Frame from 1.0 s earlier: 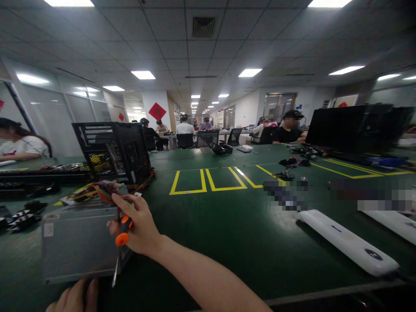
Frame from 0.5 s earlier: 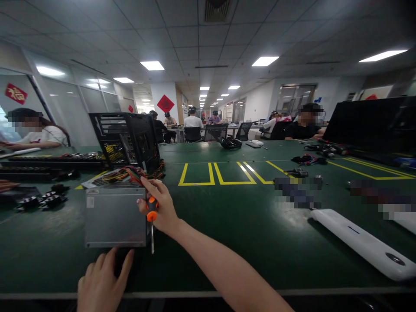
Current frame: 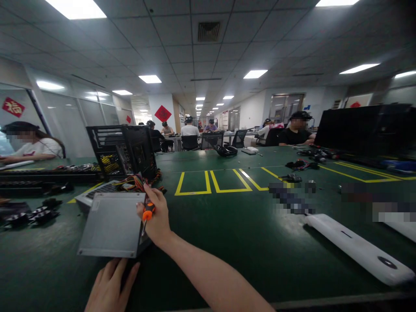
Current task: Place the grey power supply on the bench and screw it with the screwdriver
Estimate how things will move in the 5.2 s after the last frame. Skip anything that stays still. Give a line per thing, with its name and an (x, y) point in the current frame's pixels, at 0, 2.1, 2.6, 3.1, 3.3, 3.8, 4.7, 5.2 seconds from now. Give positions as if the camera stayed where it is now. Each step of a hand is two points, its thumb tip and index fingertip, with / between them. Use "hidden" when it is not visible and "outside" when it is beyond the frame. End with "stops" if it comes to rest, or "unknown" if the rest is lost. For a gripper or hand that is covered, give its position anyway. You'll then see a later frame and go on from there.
grey power supply: (114, 223) (218, 201) (228, 202) (230, 195) (231, 192) (227, 199) stops
orange and black screwdriver: (148, 213) (242, 174) (250, 183) (262, 186) (267, 187) (257, 187) (265, 195) (265, 197)
right hand: (137, 206)/(144, 185) (228, 179)/(226, 179) (241, 183)/(240, 183) unknown

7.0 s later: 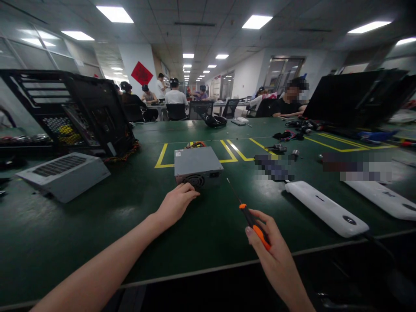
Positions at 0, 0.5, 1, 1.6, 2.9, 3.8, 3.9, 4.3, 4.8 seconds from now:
orange and black screwdriver: (248, 215) (238, 223) (232, 225) (229, 229) (228, 229) (233, 209) (232, 208) (228, 206) (224, 203)
left hand: (194, 196)/(200, 195) (198, 197)/(199, 198) (197, 198)/(198, 198) (198, 195)/(202, 198) (203, 193)/(203, 198) (201, 190)/(206, 190) (201, 191)/(206, 190) (203, 193)/(207, 191) (199, 184)/(206, 176)
right hand: (248, 226)/(248, 212) (239, 236)/(240, 222) (235, 236)/(233, 224) (234, 240)/(229, 227) (231, 241)/(229, 228) (235, 218)/(233, 206) (234, 217)/(231, 205) (229, 213)/(227, 202) (225, 209)/(222, 198)

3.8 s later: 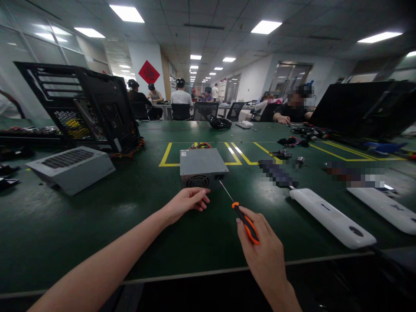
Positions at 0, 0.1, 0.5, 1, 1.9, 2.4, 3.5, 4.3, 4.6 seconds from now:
grey power supply: (202, 167) (202, 167) (202, 167) (202, 167) (193, 168) stops
orange and black screwdriver: (239, 211) (238, 210) (234, 208) (230, 205) (213, 211) (208, 213) (211, 206) (208, 210) (207, 211)
left hand: (206, 191)/(211, 191) (207, 192)/(211, 191) (208, 194)/(212, 192) (206, 185)/(212, 177) (189, 180)/(195, 171) (198, 189)/(204, 182) (199, 183)/(206, 171) stops
right hand: (240, 221)/(239, 209) (239, 220)/(237, 207) (234, 216)/(232, 205) (231, 212)/(228, 200) (212, 218)/(213, 210) (208, 216)/(207, 213) (214, 242)/(203, 228) (206, 253)/(205, 225) (201, 252)/(203, 228)

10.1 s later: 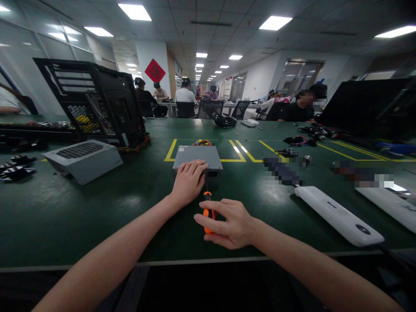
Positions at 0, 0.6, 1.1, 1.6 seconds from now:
orange and black screwdriver: (208, 201) (215, 198) stops
right hand: (207, 238)/(199, 218) (213, 220)/(209, 215) (220, 209)/(214, 205) (214, 211)/(207, 205)

